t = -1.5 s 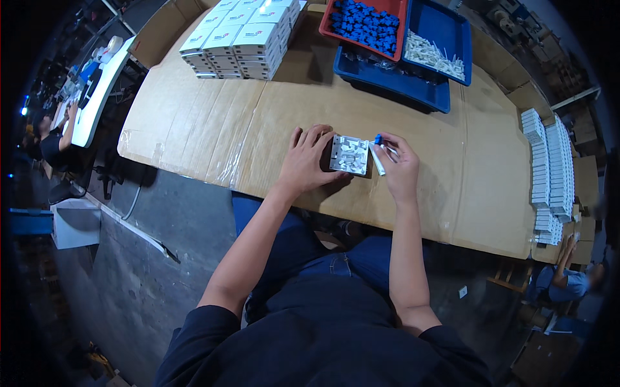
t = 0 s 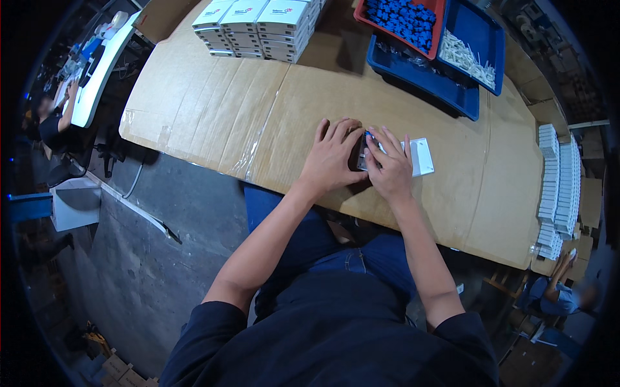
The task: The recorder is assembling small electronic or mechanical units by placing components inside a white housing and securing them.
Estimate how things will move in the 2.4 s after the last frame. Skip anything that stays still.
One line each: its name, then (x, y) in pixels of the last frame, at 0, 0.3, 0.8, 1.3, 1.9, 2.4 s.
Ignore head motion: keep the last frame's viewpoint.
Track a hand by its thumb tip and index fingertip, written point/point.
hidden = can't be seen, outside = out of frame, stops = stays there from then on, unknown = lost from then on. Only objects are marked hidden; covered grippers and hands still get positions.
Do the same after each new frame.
open white square box with components: (373, 152) (369, 146) (374, 141) (365, 136) (374, 172) (366, 169)
white square lid with logo: (417, 158) (417, 158) (413, 160) (430, 164) (400, 175) (388, 176)
small blue plastic part: (368, 135) (367, 127) (370, 123) (381, 131) hidden hidden
left hand: (367, 171)/(362, 129) (364, 170)/(358, 123) (374, 168)/(360, 120) (344, 140)/(345, 118) (362, 143)/(391, 153) (354, 139)/(388, 153)
right hand: (369, 151)/(368, 138) (391, 159)/(395, 137) (415, 178)/(419, 158) (450, 162)/(442, 153) (402, 165)/(405, 156) (379, 184)/(394, 156)

